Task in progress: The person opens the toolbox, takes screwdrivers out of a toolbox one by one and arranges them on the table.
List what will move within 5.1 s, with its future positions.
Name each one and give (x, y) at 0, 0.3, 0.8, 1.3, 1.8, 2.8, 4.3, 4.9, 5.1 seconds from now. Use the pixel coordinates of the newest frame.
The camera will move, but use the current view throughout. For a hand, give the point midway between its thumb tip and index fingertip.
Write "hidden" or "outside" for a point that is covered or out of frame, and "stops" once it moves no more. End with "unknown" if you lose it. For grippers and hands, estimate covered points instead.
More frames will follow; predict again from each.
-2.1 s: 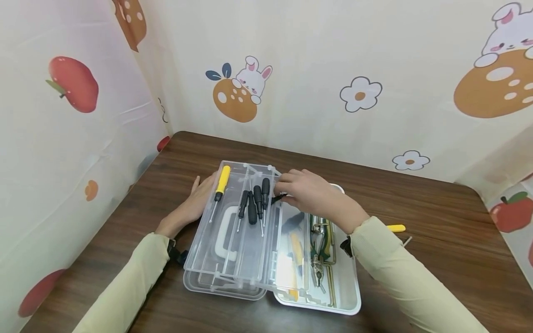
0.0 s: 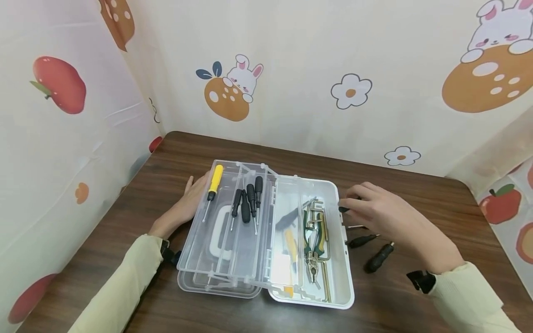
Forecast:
small black screwdriver: (344, 209) (354, 231) (357, 242) (360, 251) hidden hidden hidden (360, 250) (360, 250)
black-handled screwdriver: (245, 208) (245, 208) (245, 208) (245, 208) (245, 208) (245, 208) (256, 205) (341, 208) (357, 219)
right hand: (342, 212) (358, 232) (362, 255) (360, 256) (357, 250) (266, 215) (258, 219) (341, 215) (358, 223)

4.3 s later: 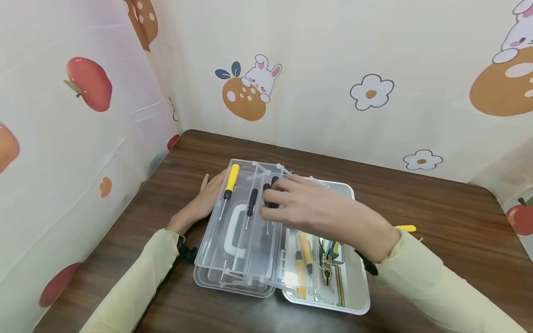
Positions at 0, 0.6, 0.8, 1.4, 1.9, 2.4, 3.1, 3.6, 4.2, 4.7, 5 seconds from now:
black-handled screwdriver: (272, 204) (359, 211) (376, 224) (378, 251) (371, 247) stops
black-handled screwdriver: (266, 192) (266, 192) (266, 192) (266, 192) (266, 192) (266, 192) (266, 192) (266, 192) (266, 192) (261, 207) (259, 204)
right hand: (274, 219) (360, 219) (376, 227) (380, 260) (380, 266) (374, 252) (337, 220) (305, 194) (265, 199) stops

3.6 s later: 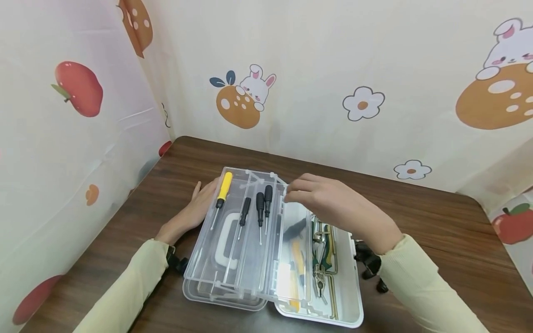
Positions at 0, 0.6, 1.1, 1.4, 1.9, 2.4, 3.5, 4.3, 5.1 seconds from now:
black-handled screwdriver: (268, 201) (268, 201) (268, 201) (268, 201) (274, 211) (334, 221) (372, 247) (370, 246) (367, 245)
right hand: (298, 204) (258, 208) (256, 210) (255, 208) (290, 207) (342, 223) (378, 262) (384, 264) (358, 241)

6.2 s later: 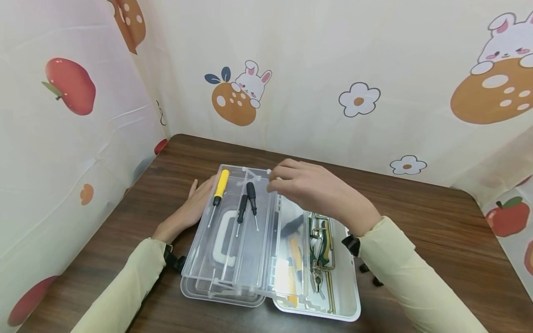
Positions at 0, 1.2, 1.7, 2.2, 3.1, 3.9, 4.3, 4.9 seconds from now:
black-handled screwdriver: (252, 198) (250, 206) (273, 199) (321, 201) (369, 214) stops
left hand: (219, 177) (220, 178) (220, 177) (220, 177) (218, 177) (219, 178) (219, 177) (213, 166)
right hand: (277, 195) (253, 202) (285, 199) (330, 205) (370, 217) (363, 199) (348, 202) (344, 206)

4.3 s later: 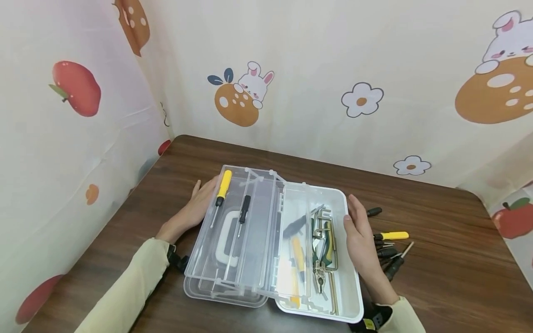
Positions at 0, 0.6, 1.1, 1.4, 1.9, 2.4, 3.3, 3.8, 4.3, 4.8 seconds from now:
yellow-handled screwdriver: (222, 191) (222, 191) (222, 191) (220, 194) (216, 205) (214, 214) (211, 216) (205, 205) (183, 189) (167, 195)
left hand: (222, 177) (216, 166) (227, 182) (223, 189) (220, 205) (220, 212) (204, 219) (200, 203) (180, 189) (163, 198)

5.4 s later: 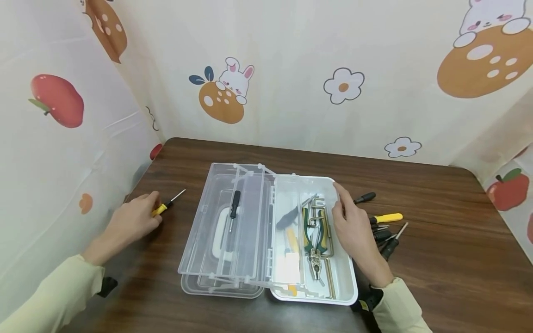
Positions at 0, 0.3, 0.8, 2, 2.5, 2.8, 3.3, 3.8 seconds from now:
slim black screwdriver: (234, 205) (234, 205) (234, 205) (234, 205) (234, 212) (234, 210) (232, 214) (232, 216)
left hand: (155, 214) (155, 216) (158, 199) (229, 218) (230, 215) (230, 213) stops

